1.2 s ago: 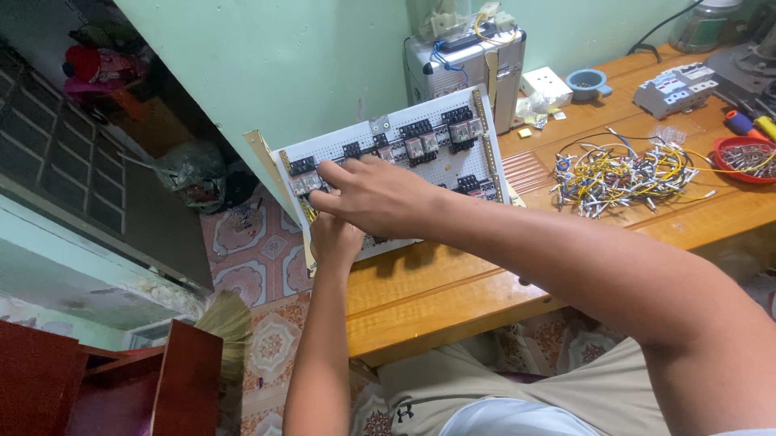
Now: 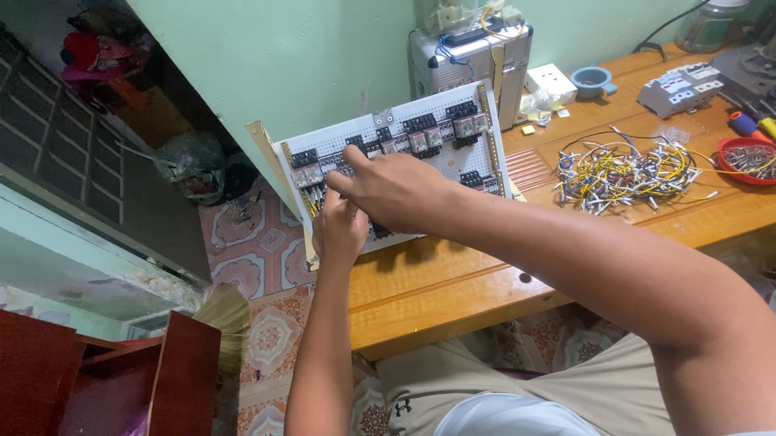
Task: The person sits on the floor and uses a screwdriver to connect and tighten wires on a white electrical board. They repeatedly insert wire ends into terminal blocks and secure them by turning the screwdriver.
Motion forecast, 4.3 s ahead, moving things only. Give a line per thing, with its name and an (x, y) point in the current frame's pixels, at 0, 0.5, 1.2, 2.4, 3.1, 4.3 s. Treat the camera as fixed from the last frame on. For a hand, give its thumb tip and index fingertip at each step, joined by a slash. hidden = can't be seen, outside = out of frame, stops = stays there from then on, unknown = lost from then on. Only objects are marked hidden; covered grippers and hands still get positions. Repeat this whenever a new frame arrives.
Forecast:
screwdriver with red and blue handle: (343, 194) (343, 191) (346, 194) (385, 221) hidden (377, 214)
left hand: (349, 203)/(353, 182) (349, 201)/(351, 177) (355, 198)/(366, 197) (367, 196)/(371, 190) (372, 193)/(369, 192) (361, 190)/(359, 188)
right hand: (362, 188)/(346, 180) (361, 185)/(347, 177) (362, 181)/(333, 170) (379, 222)/(385, 212) (361, 251)/(352, 238) (375, 257)/(355, 236)

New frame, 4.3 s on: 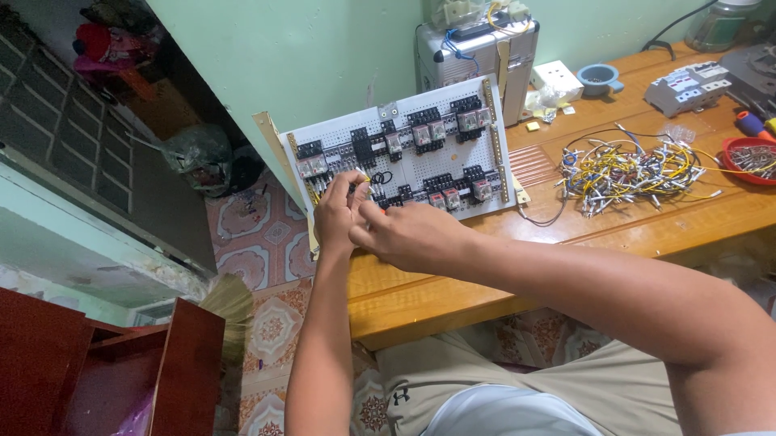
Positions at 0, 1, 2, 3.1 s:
screwdriver with red and blue handle: (382, 206) (371, 218) (373, 216) hidden
right hand: (379, 248)/(360, 227) (384, 234)/(358, 218) (384, 232)/(363, 217) (389, 250)/(393, 231)

